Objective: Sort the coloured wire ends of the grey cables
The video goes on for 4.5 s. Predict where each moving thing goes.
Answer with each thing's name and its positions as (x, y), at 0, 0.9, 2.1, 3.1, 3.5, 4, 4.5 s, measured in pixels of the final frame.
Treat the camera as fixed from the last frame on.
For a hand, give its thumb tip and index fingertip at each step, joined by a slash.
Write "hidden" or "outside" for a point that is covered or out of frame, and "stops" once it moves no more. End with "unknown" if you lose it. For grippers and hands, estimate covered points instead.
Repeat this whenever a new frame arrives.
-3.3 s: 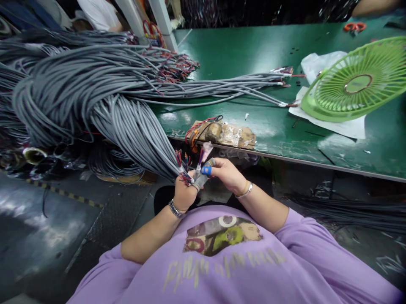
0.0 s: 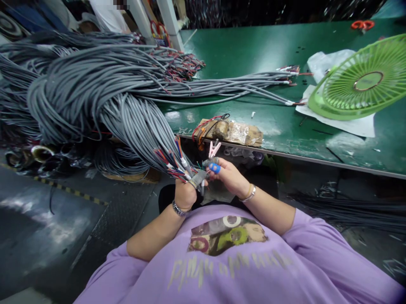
bunch of grey cables with coloured wire ends: (182, 168) (189, 159) (188, 161) (187, 164) (186, 167) (198, 172) (189, 169)
left hand: (203, 172)/(202, 179) (214, 166)/(208, 173) (210, 166)/(207, 172) (208, 166)/(207, 173) (206, 168)/(204, 177) (219, 182)/(213, 185) (210, 175)/(209, 182)
right hand: (211, 164)/(210, 168) (219, 135)/(210, 147) (221, 135)/(207, 146) (219, 133)/(211, 146) (222, 141)/(209, 155) (209, 174)/(211, 174) (213, 174)/(214, 171)

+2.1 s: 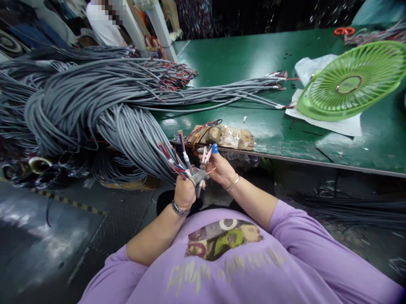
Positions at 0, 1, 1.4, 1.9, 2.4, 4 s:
bunch of grey cables with coloured wire ends: (183, 167) (182, 170) (181, 173) (193, 178) (183, 176) (174, 179)
left hand: (205, 171)/(202, 177) (203, 172)/(202, 178) (201, 174)/(200, 182) (214, 187)/(209, 190) (205, 180)/(205, 187) (198, 183)/(198, 188)
right hand: (214, 140)/(201, 151) (212, 138)/(205, 151) (215, 146)/(203, 160) (203, 179)/(206, 179) (207, 179)/(209, 176) (199, 176)/(201, 178)

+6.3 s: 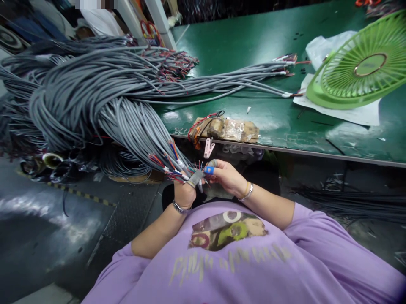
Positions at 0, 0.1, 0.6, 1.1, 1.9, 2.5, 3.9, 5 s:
bunch of grey cables with coloured wire ends: (180, 171) (179, 170) (177, 158) (179, 153) (181, 157) (179, 161) stops
left hand: (201, 171)/(199, 175) (201, 170)/(199, 175) (204, 165)/(202, 167) (207, 162)/(205, 165) (207, 165)/(204, 169) (205, 164)/(203, 169) (204, 164)/(202, 168) (201, 164)/(200, 170)
right hand: (204, 170)/(210, 171) (205, 170)/(211, 172) (217, 142)/(212, 154) (215, 135)/(204, 148) unknown

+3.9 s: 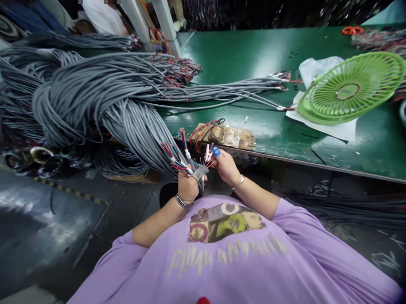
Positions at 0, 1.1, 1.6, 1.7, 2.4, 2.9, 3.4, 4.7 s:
bunch of grey cables with coloured wire ends: (182, 164) (180, 163) (182, 163) (181, 162) (180, 162) (183, 165) (178, 171) (127, 204)
left hand: (204, 167)/(203, 170) (201, 167)/(200, 172) (202, 165)/(201, 172) (202, 166)/(201, 173) (199, 164)/(199, 169) (201, 166)/(201, 172) (200, 171)/(201, 169) (163, 195)/(174, 185)
right hand: (214, 147)/(211, 156) (213, 144)/(207, 153) (215, 141)/(205, 151) (214, 140)/(205, 150) (213, 143)/(207, 151) (212, 142)/(207, 152) (222, 147)/(216, 156) (211, 196)/(211, 195)

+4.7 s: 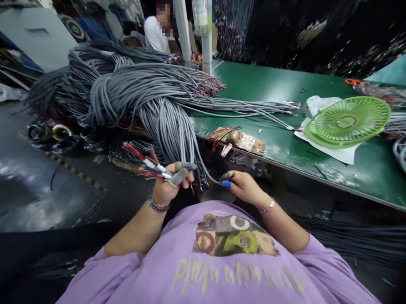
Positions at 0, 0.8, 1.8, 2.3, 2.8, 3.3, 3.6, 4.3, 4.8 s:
bunch of grey cables with coloured wire ends: (157, 171) (205, 174) (198, 165) (194, 164) (194, 165) (190, 164) (189, 163) (190, 163) (193, 162)
single grey cable with coloured wire ends: (216, 182) (213, 165) (210, 166) (211, 164) (212, 166) (212, 164) (212, 163) (213, 164) (215, 166)
left hand: (187, 170)/(195, 167) (220, 180)/(216, 182) (218, 174)/(213, 178) (214, 170)/(211, 176) stops
right hand: (223, 184)/(222, 186) (216, 170)/(219, 171) (215, 163)/(218, 168) (215, 165)/(213, 165) (214, 162)/(215, 167) (215, 166)/(217, 167) (216, 170)/(219, 173) (216, 167)/(220, 170) (221, 160)/(219, 163)

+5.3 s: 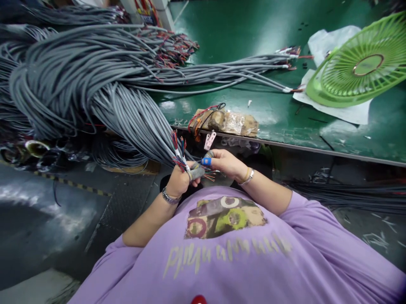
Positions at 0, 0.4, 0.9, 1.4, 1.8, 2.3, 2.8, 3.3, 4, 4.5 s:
bunch of grey cables with coloured wire ends: (181, 160) (177, 157) (183, 145) (185, 146) (180, 148) (182, 149) (176, 153) (178, 152) (174, 155) (177, 152)
single grey cable with coloured wire ends: (204, 171) (205, 168) (207, 162) (209, 162) (208, 160) (209, 160) (207, 159) stops
left hand: (205, 172)/(200, 176) (202, 169)/(199, 174) (204, 160)/(200, 164) (206, 161)/(202, 166) (206, 160)/(202, 165) (208, 158)/(204, 163) (206, 160)/(203, 166) (206, 157)/(202, 164) (205, 160)/(202, 166) (206, 157)/(203, 163)
right hand: (201, 162)/(207, 163) (217, 142)/(216, 152) (215, 130)/(203, 140) (219, 127)/(205, 140) (213, 133)/(205, 142) (216, 127)/(205, 139) (212, 133)/(207, 143) (215, 127)/(205, 141) (215, 131)/(205, 142) (214, 128)/(204, 140)

